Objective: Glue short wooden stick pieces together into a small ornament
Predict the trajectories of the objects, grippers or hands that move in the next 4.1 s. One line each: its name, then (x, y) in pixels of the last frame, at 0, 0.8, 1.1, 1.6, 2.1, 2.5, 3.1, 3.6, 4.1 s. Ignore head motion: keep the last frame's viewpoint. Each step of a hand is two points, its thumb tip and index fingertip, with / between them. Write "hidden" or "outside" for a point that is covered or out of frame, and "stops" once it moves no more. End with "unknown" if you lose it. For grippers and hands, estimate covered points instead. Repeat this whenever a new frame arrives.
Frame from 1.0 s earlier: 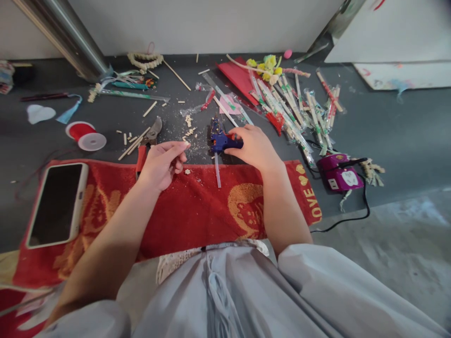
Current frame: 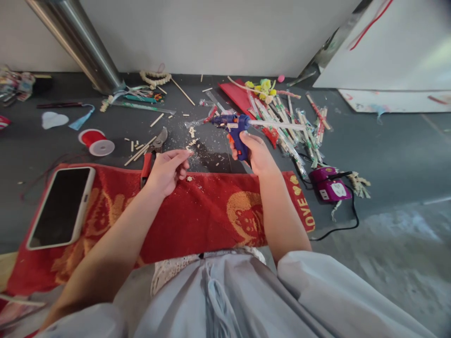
blue hot glue gun: (236, 126) (222, 133) (220, 135) stops
small cluster of glued wooden sticks: (190, 152) (181, 142) stops
left hand: (192, 152)/(191, 156) (180, 141)/(181, 146) (181, 143)/(182, 148) (183, 145)/(178, 154) stops
right hand: (239, 130)/(233, 141) (227, 142)/(222, 157) (226, 143)/(221, 159) (225, 145)/(225, 161) stops

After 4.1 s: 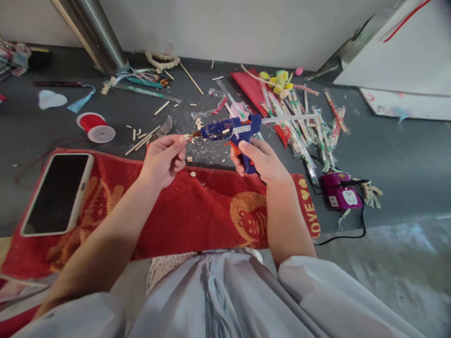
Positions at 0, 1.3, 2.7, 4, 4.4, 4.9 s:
blue hot glue gun: (236, 131) (236, 130) (231, 145) (226, 152) stops
small cluster of glued wooden sticks: (187, 136) (188, 137) (184, 134) (184, 136) (190, 139) (201, 145)
left hand: (188, 139)/(186, 146) (190, 139)/(185, 146) (183, 137)/(186, 138) (183, 138)/(185, 141) (190, 141)/(190, 144) (201, 147)/(200, 147)
right hand: (237, 140)/(234, 157) (237, 141)/(235, 157) (236, 151)/(236, 139) (205, 136)/(205, 142) (213, 144)/(206, 146) (216, 155)/(208, 147)

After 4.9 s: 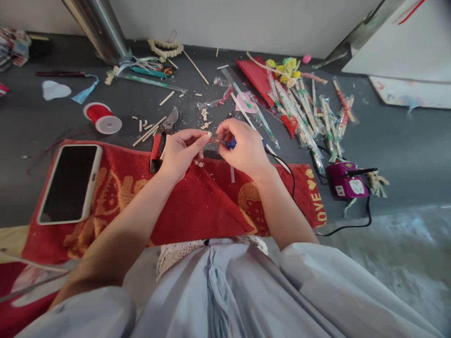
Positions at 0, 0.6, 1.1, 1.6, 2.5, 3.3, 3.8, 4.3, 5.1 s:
small cluster of glued wooden sticks: (209, 134) (211, 135) (209, 132) (210, 133) (215, 141) stops
left hand: (210, 136)/(208, 137) (212, 135)/(211, 137) (211, 132)/(209, 135) (213, 133)/(210, 136) (217, 140)/(213, 145) (220, 143)/(211, 148) (216, 138)/(212, 140) (217, 141)/(214, 141) (218, 142)/(215, 143)
right hand: (224, 144)/(216, 136) (222, 140)/(213, 138) (219, 135)/(217, 135) (220, 140)/(215, 138) (222, 141)/(224, 144) (222, 142)/(221, 148) (217, 141)/(219, 143) (215, 140)/(215, 143) (215, 141)/(215, 142)

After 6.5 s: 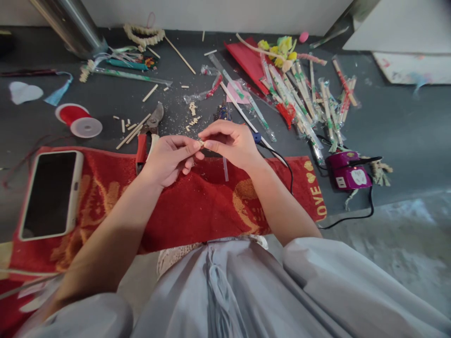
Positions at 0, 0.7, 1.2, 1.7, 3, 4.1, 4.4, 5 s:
left hand: (206, 145)/(199, 150) (207, 142)/(199, 148) (207, 141)/(200, 144) (202, 143)/(202, 140) (205, 146)/(201, 141) (209, 147)/(203, 144) (206, 148)/(201, 139) (201, 146)/(199, 143)
right hand: (202, 144)/(200, 141) (201, 143)/(205, 145) (201, 143)/(206, 142) (201, 140)/(204, 137) (209, 139)/(209, 144) (209, 143)/(210, 147) (207, 137)/(209, 143) (208, 136)/(210, 141)

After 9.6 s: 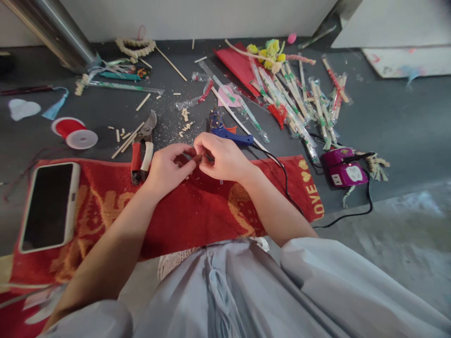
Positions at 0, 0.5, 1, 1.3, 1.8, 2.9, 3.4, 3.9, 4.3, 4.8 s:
small cluster of glued wooden sticks: (196, 157) (195, 150) (196, 153) (196, 154) (189, 144) (192, 147) (192, 148) stops
left hand: (196, 161)/(198, 157) (193, 155)/(193, 150) (198, 158)/(195, 152) (199, 160)/(198, 155) (192, 148)/(189, 144) (197, 153)/(189, 150) (192, 149)/(191, 150) (195, 151)/(194, 152) (199, 153)/(196, 157) (196, 151)/(194, 153)
right hand: (208, 159)/(201, 157) (207, 153)/(203, 152) (207, 155)/(204, 155) (207, 156)/(206, 156) (202, 144)/(200, 148) (196, 147)/(189, 147) (191, 149)/(188, 147) (190, 153)/(189, 149) (191, 155)/(192, 151) (200, 150)/(196, 136)

